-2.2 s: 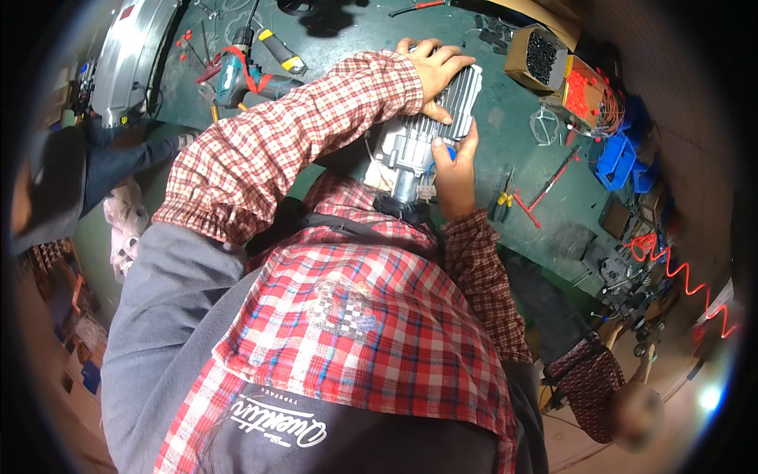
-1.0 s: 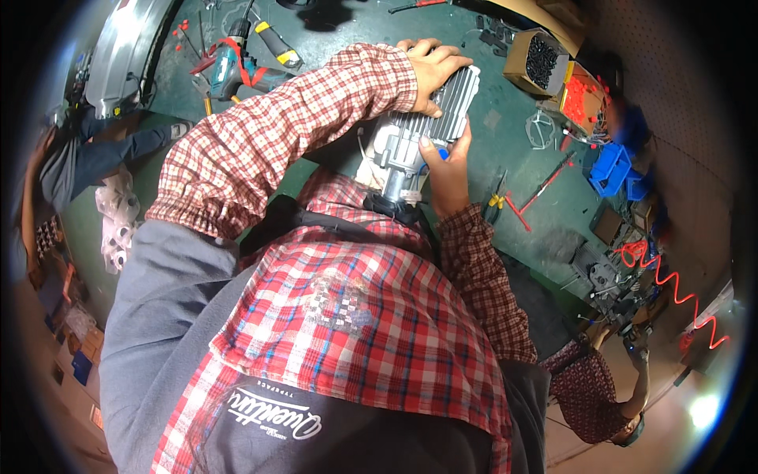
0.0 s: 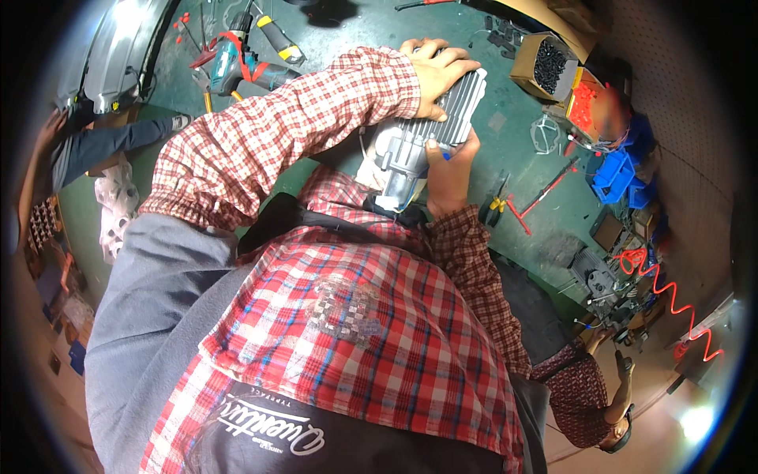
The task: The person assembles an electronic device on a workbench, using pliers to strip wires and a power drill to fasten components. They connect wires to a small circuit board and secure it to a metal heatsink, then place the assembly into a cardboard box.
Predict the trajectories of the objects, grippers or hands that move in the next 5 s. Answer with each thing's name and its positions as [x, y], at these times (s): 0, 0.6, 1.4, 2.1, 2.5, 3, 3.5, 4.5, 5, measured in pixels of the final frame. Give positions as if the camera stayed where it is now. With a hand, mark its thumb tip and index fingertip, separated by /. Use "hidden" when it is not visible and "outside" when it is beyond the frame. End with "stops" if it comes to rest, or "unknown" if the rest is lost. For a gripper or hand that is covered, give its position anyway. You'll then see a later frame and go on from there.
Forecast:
finned metal heatsink assembly: [430, 126] [430, 127] [422, 119] [445, 128] [440, 127] [434, 120] [427, 119] [429, 118] [409, 103]
yellow-handled needle-nose pliers: [496, 203] [496, 203] [454, 181] [465, 176] [442, 170] [470, 177] [452, 166] [476, 154] [446, 119]
left hand: [434, 110]/[477, 64] [426, 122]/[474, 62] [429, 99]/[463, 52] [455, 112]/[487, 65] [456, 113]/[485, 66] [406, 208]/[431, 192] [404, 215]/[418, 208] [432, 182]/[435, 139] [402, 158]/[414, 125]
right hand: [427, 142]/[459, 127] [428, 143]/[463, 121] [454, 197]/[452, 200] [446, 180]/[454, 184] [438, 178]/[444, 188] [461, 190]/[468, 197] [433, 177]/[448, 180] [493, 177]/[496, 170] [467, 139]/[471, 131]

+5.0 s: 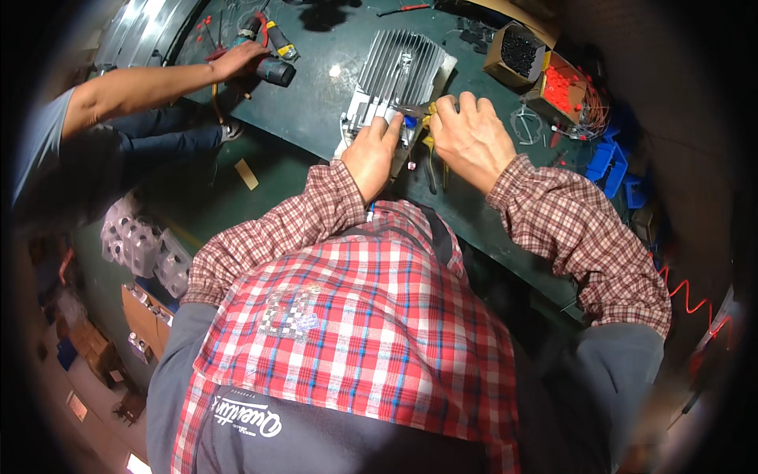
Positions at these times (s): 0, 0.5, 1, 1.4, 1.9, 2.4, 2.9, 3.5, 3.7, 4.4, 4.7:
finned metal heatsink assembly: [392, 95] [393, 98] [394, 99] [384, 96] [383, 94] [380, 95] [388, 99] [392, 101] [397, 106] [404, 114] [385, 108]
yellow-handled needle-nose pliers: [429, 110] [418, 109] [462, 110] [440, 113] [438, 104] [431, 121] [419, 115] [424, 137] [426, 148] [433, 139] [408, 137]
left hand: [385, 149]/[398, 117] [383, 150]/[399, 116] [394, 155]/[408, 117] [385, 140]/[385, 116] [390, 143]/[391, 115] [379, 155]/[396, 118] [390, 151]/[388, 138] [396, 153]/[389, 139] [394, 142]/[370, 106] [406, 137]/[386, 73] [388, 132]/[365, 79]
right hand: [447, 129]/[452, 121] [423, 116]/[444, 113] [444, 138]/[458, 134] [410, 130]/[424, 124] [422, 116]/[433, 116] [445, 141]/[450, 138] [432, 127]/[449, 119] [435, 160]/[445, 158] [435, 173]/[443, 167] [445, 166]/[450, 161] [425, 154]/[432, 155]

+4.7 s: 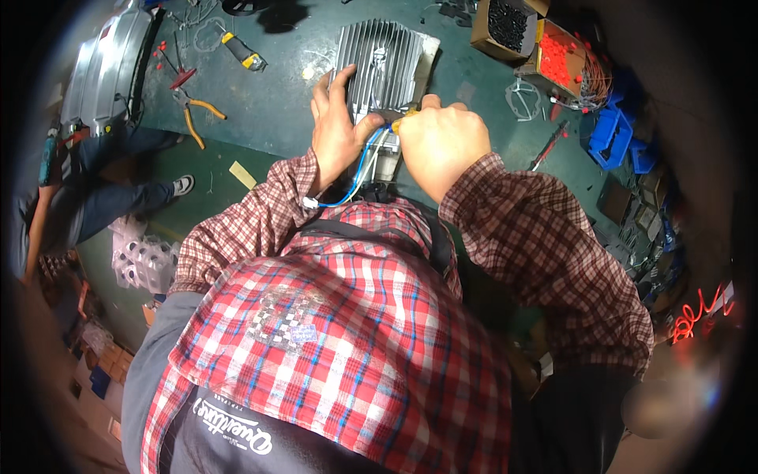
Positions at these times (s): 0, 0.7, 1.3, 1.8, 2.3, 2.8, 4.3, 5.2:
finned metal heatsink assembly: [374, 95] [388, 102] [396, 101] [411, 101] [420, 96] [417, 96] [400, 103] [383, 107]
yellow-handled needle-nose pliers: [400, 120] [404, 167] [398, 160] [411, 155] [419, 145] [433, 147] [413, 152] [390, 182]
left hand: [382, 119]/[349, 68] [381, 116]/[363, 62] [394, 130]/[374, 61] [413, 136]/[395, 64] [431, 129]/[407, 56] [408, 101]/[399, 48] [400, 139]/[371, 63] [383, 151]/[355, 61]
right hand: [421, 135]/[429, 136] [391, 173]/[384, 180] [379, 173]/[398, 174] [405, 175]/[412, 181] [404, 168]/[419, 168] [411, 168]/[426, 171] [396, 159]/[393, 179] [370, 195]/[368, 207]

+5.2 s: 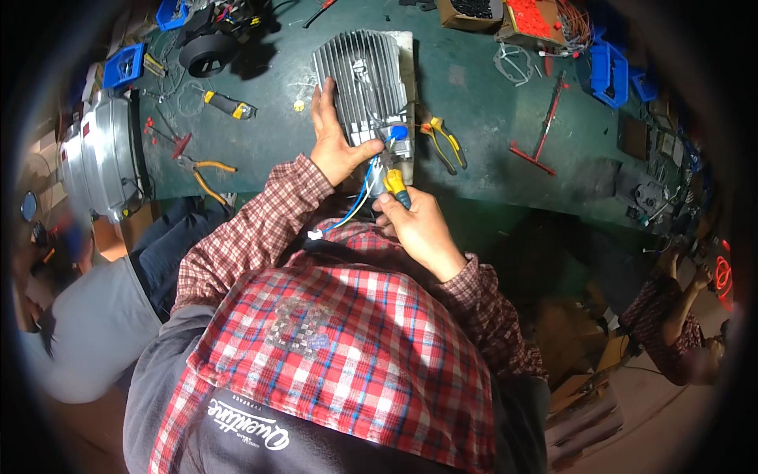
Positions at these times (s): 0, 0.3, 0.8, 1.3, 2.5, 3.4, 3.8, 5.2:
finned metal heatsink assembly: [367, 111] [361, 112] [362, 116] [352, 112] [375, 104] [397, 104] [374, 99] [320, 96]
yellow-handled needle-nose pliers: [393, 179] [383, 182] [379, 188] [425, 191] [400, 157] [470, 167] [456, 94] hidden
left hand: [383, 152]/[325, 80] [379, 159]/[314, 84] [374, 156]/[318, 90] [369, 129]/[307, 73] [383, 145]/[394, 78] [385, 124]/[417, 84] [357, 114]/[343, 106] [397, 148]/[395, 95]
right hand: [379, 196]/[384, 208] [376, 200]/[392, 199] [371, 204]/[384, 207] [409, 210]/[423, 215] [394, 165]/[389, 176] [459, 188]/[473, 185] [425, 103]/[427, 90] [453, 125]/[456, 110]

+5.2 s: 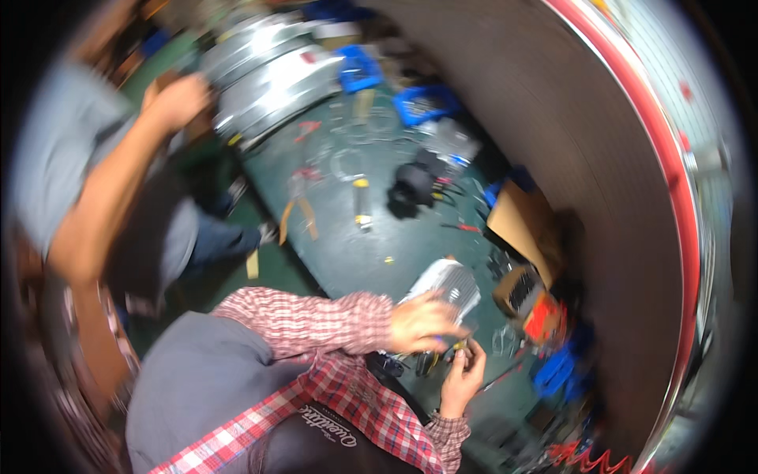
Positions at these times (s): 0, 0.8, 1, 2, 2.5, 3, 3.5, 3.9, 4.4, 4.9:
black circuit board module with cable: hidden hidden hidden [196, 78] [221, 82] [224, 81] [189, 88] [131, 121] [76, 248] [100, 388]
black circuit board module with cable: hidden hidden hidden [215, 74] [215, 74] [219, 75] [189, 82] [142, 117] [103, 199] [88, 372]
left hand: [439, 347]/[458, 331] [205, 392]/[197, 386] [192, 374]/[188, 367] [134, 167]/[133, 162] [189, 113]/[181, 104] [188, 117]/[186, 108] [187, 114]/[184, 112] [146, 126]/[161, 122] [119, 217]/[132, 215] [127, 331]/[128, 364]
right hand: [459, 352]/[465, 346] [271, 326]/[282, 321] [256, 304]/[267, 301] [213, 109]/[217, 106] [234, 88]/[235, 86] [229, 79]/[234, 75] [200, 92]/[203, 92] [145, 121]/[144, 126] [104, 263]/[107, 263] [144, 398]/[138, 381]

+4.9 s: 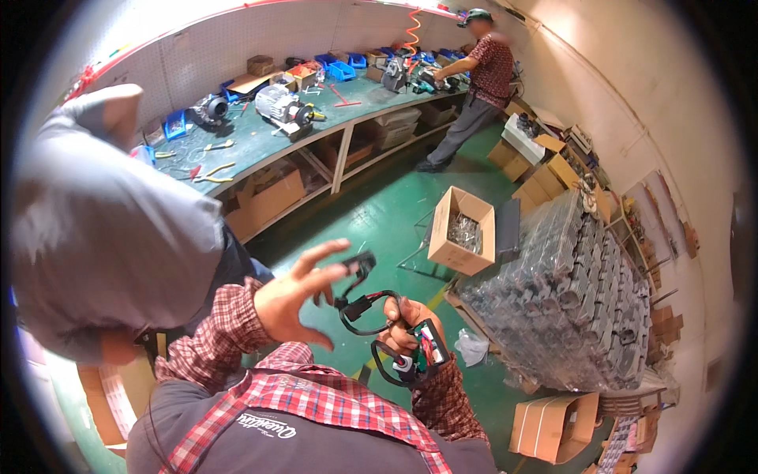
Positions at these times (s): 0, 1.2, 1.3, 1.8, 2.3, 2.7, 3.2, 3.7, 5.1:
black circuit board module with cable: [428, 347] [350, 85] [338, 95] [269, 87] [255, 107] stops
black circuit board module with cable: [358, 265] [289, 47] [282, 52] [255, 108] [245, 119] [244, 99] [245, 96] [244, 99] [253, 106]
left hand: [324, 352]/[337, 254] [265, 76]/[269, 71] [259, 77]/[260, 73] [254, 129]/[238, 124] [248, 140]/[234, 141] [252, 124]/[242, 116] [255, 120]/[241, 113] [252, 125]/[237, 118] [263, 130]/[246, 128]
right hand: [408, 294]/[393, 320] [330, 73]/[327, 80] [320, 79]/[312, 84] [272, 84]/[268, 78] [295, 114]/[291, 114] [258, 101]/[255, 101] [257, 111]/[256, 112] [253, 104]/[255, 107] [261, 125]/[264, 128]

